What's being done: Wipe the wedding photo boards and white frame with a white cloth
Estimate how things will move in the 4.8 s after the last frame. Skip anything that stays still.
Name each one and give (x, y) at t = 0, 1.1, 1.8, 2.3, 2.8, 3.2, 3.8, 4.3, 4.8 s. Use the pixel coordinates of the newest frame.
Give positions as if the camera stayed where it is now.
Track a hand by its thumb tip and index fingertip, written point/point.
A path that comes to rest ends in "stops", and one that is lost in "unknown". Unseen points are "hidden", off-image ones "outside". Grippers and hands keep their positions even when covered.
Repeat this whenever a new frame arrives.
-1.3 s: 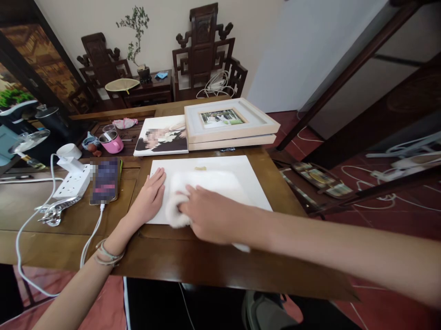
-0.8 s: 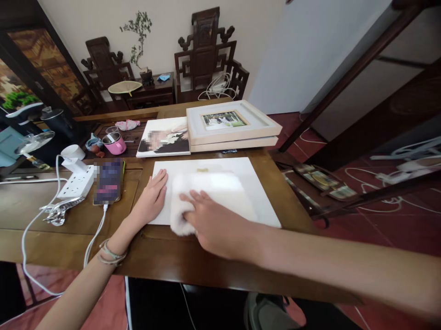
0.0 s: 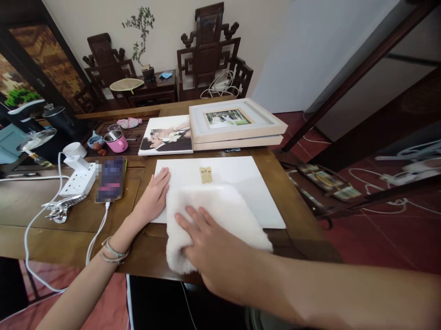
white fluffy cloth: (214, 223) (208, 179) (236, 166) (277, 216) (251, 172) (268, 200) (267, 208) (245, 167) (264, 201)
right hand: (196, 263)/(187, 250) (202, 191)/(194, 196) (225, 159)/(217, 166) (285, 251)/(264, 253) (255, 198)/(238, 200) (278, 229)/(254, 229) (274, 241)/(257, 241) (261, 190)/(233, 189) (296, 227)/(260, 227)

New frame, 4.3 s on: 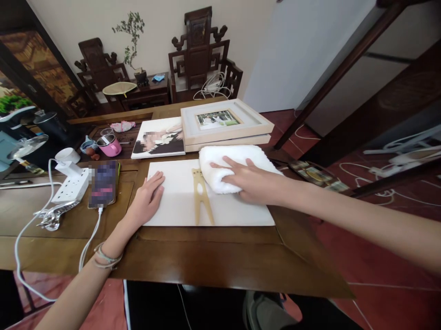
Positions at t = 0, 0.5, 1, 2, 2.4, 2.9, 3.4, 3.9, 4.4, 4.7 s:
white fluffy cloth: (234, 168) (252, 200) (253, 203) (259, 218) (220, 169) (219, 201) (209, 210) (191, 173) (198, 208) (186, 175)
left hand: (165, 188)/(168, 178) (165, 188)/(169, 178) (165, 188)/(169, 178) (164, 188)/(168, 178) (164, 188)/(167, 178) (164, 188)/(167, 178) (163, 189)/(168, 177) (160, 189)/(166, 175) (161, 189)/(167, 176) (151, 180)/(156, 168)
right hand: (250, 189)/(224, 189) (282, 224)/(249, 226) (258, 234)/(239, 234) (276, 244)/(247, 248) (223, 194)/(198, 188) (231, 235)/(198, 224) (201, 248)/(185, 237) (182, 194)/(171, 190) (197, 239)/(177, 229) (179, 198)/(165, 191)

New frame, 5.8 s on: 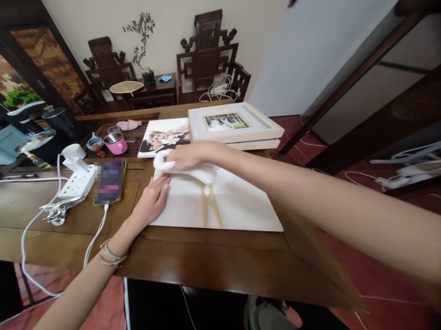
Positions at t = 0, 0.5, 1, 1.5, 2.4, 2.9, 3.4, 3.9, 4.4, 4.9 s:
white fluffy cloth: (185, 167) (257, 180) (245, 172) (273, 226) (270, 226) (250, 171) (260, 198) (236, 224) (206, 173) (209, 220)
right hand: (176, 168)/(174, 171) (273, 205)/(254, 208) (262, 193)/(236, 195) (280, 254)/(257, 258) (298, 256)/(269, 262) (258, 188)/(242, 192) (261, 203)/(240, 204) (251, 272)/(211, 254) (206, 194)/(186, 189) (206, 253)/(184, 241)

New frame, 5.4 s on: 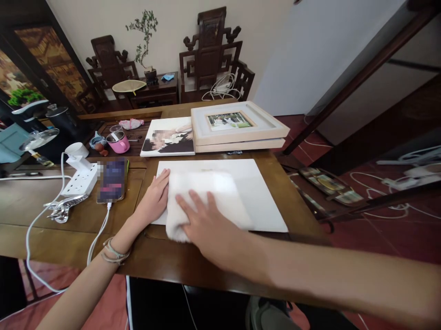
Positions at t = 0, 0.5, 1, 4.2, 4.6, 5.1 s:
white fluffy cloth: (205, 204) (196, 176) (211, 185) (281, 179) (266, 221) (259, 219)
dark wedding photo board with white back: (215, 193) (215, 193) (215, 193) (164, 223) (155, 218) (155, 211)
left hand: (169, 186)/(176, 174) (162, 176)/(165, 164) (172, 186)/(178, 182) (145, 277)/(142, 254) (143, 261)/(139, 244) (138, 252)/(132, 226)
right hand: (198, 240)/(184, 226) (191, 202)/(176, 197) (220, 201)/(206, 209) (287, 215)/(284, 227) (223, 184)/(222, 190) (174, 155)/(176, 148)

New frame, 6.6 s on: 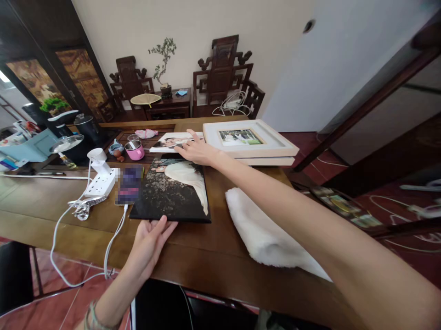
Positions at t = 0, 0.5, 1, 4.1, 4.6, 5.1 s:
white fluffy cloth: (270, 231) (270, 231) (270, 231) (270, 231) (274, 222) (348, 183)
dark wedding photo board with white back: (174, 187) (178, 168) (171, 166) hidden hidden (185, 161)
light wedding portrait board: (177, 142) (176, 143) (178, 146) hidden (196, 140) (196, 140)
white frame with garden wedding photo: (244, 138) (244, 138) (244, 138) (226, 133) (205, 191) (188, 237)
left hand: (167, 215)/(160, 218) (175, 182)/(180, 184) (175, 168)/(177, 167) (173, 155)/(174, 156) unknown
right hand: (187, 149)/(176, 147) (185, 150)/(175, 148) (186, 162)/(177, 158) unknown

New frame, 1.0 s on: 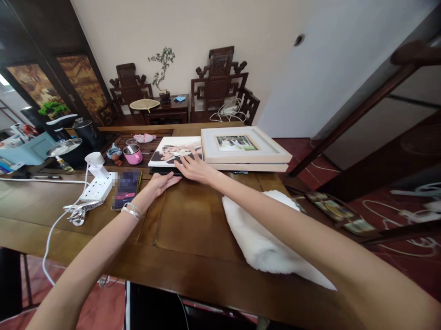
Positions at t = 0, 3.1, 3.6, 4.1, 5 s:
white fluffy cloth: (269, 235) (269, 235) (270, 228) (339, 190) (250, 204)
dark wedding photo board with white back: (169, 171) hidden hidden (182, 166) (182, 166)
light wedding portrait board: (176, 151) hidden (193, 146) stops
white frame with garden wedding photo: (240, 143) (222, 140) (202, 196) (185, 243) (215, 224)
left hand: (173, 173)/(174, 172) (170, 161)/(172, 162) unknown

